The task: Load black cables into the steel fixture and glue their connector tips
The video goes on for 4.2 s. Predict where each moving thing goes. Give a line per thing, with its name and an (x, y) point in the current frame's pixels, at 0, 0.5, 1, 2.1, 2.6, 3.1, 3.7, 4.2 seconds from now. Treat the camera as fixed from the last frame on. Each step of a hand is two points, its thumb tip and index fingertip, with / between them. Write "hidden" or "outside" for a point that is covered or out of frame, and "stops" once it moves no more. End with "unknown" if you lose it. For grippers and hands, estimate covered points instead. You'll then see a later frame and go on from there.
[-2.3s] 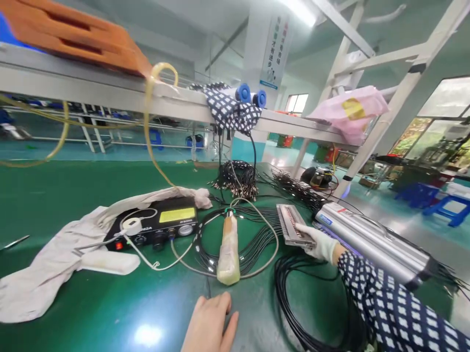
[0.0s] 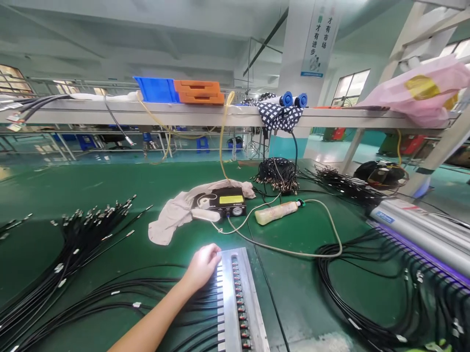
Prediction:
slotted steel fixture with hinged lid: (239, 303) (240, 271) (244, 288) (248, 313) (247, 322) (249, 322) (249, 322) (248, 315)
bunch of black cables with connectors: (151, 286) (151, 286) (151, 286) (179, 258) (160, 281) (165, 275) stops
bunch of black cables with connectors: (192, 340) (192, 340) (192, 340) (192, 340) (192, 340) outside outside hidden
left hand: (225, 254)/(221, 254) (227, 251)/(229, 253) (229, 258)/(229, 251) (191, 267)/(174, 280) (159, 299)/(157, 291) outside outside unknown

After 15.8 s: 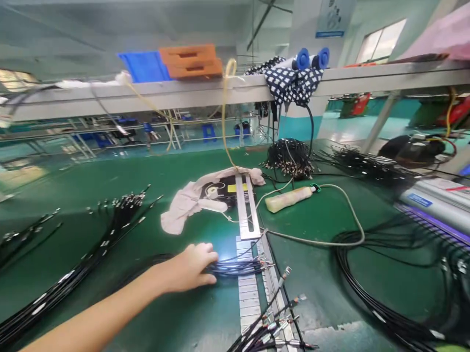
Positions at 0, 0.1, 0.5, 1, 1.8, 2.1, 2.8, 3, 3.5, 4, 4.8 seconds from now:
looped bunch of black cables: (198, 266) (182, 260) (185, 256) (187, 257) (195, 249) (197, 249) (201, 248) (201, 248) (194, 253) (198, 252) (204, 252)
bunch of black cables with USB tips: hidden (265, 322) (272, 316) stops
left hand: (217, 280)/(215, 273) (224, 275)/(224, 261) (216, 273)/(223, 269) (230, 273)/(235, 267) (227, 257)/(243, 256) (228, 257)/(242, 254) (229, 258)/(244, 253) (230, 256)/(244, 252) (228, 265)/(242, 257) (231, 260)/(242, 258) (234, 262)/(247, 257)

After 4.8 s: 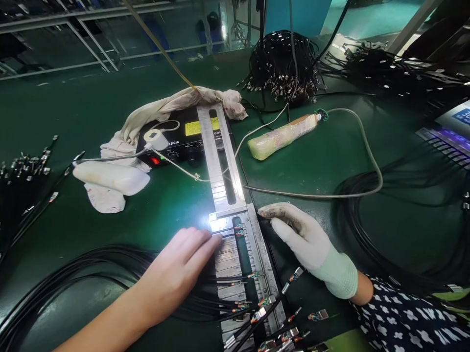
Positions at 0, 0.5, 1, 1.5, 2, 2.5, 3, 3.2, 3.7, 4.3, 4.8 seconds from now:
looped bunch of black cables: (140, 258) (138, 257) (117, 278) (124, 263) (135, 258) (132, 263) (119, 274) (123, 271) (137, 263) (112, 281) (116, 274)
bunch of black cables with USB tips: (263, 331) (263, 331) (263, 331) (263, 331) (263, 331) (263, 331) (263, 331) (263, 331) (263, 331) outside outside
left hand: (202, 251)/(221, 239) (200, 269)/(217, 244) (211, 283)/(217, 279) (196, 256)/(215, 248) (197, 260)/(220, 247) (210, 276)/(228, 249) (202, 286)/(210, 288) (205, 267)/(223, 261) (211, 261)/(227, 256) (208, 316)/(222, 296) (209, 272)/(221, 267)
right hand: (273, 219)/(262, 215) (273, 221)/(262, 217) (279, 234)/(266, 229) (277, 232)/(266, 229) (275, 230)/(264, 229) (273, 229)/(262, 229) (286, 240)/(275, 239) (284, 238)/(273, 237) (283, 235)/(272, 236) (291, 330)/(271, 314) (290, 233)/(280, 238)

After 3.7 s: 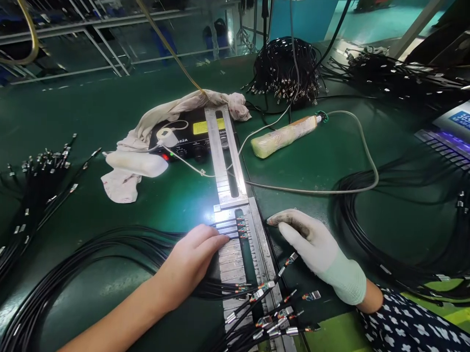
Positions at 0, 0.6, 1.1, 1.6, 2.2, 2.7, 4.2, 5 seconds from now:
looped bunch of black cables: (151, 242) (129, 256) (133, 251) (147, 243) (136, 248) (144, 245) (123, 257) (144, 247)
bunch of black cables with USB tips: (256, 323) (248, 328) outside stops
left hand: (214, 246)/(230, 242) (212, 293)/(224, 277) (213, 256)/(224, 252) (216, 253)/(228, 250) (211, 288)/(221, 276) (216, 261)/(231, 257) (210, 291)/(219, 294) (217, 272)/(233, 266)
right hand: (281, 225)/(271, 226) (285, 305)/(268, 290) (288, 223)/(278, 228) (282, 225)/(275, 229) (281, 229)/(275, 234) (280, 227)/(274, 232) (285, 241)/(278, 245) (282, 240)/(276, 244)

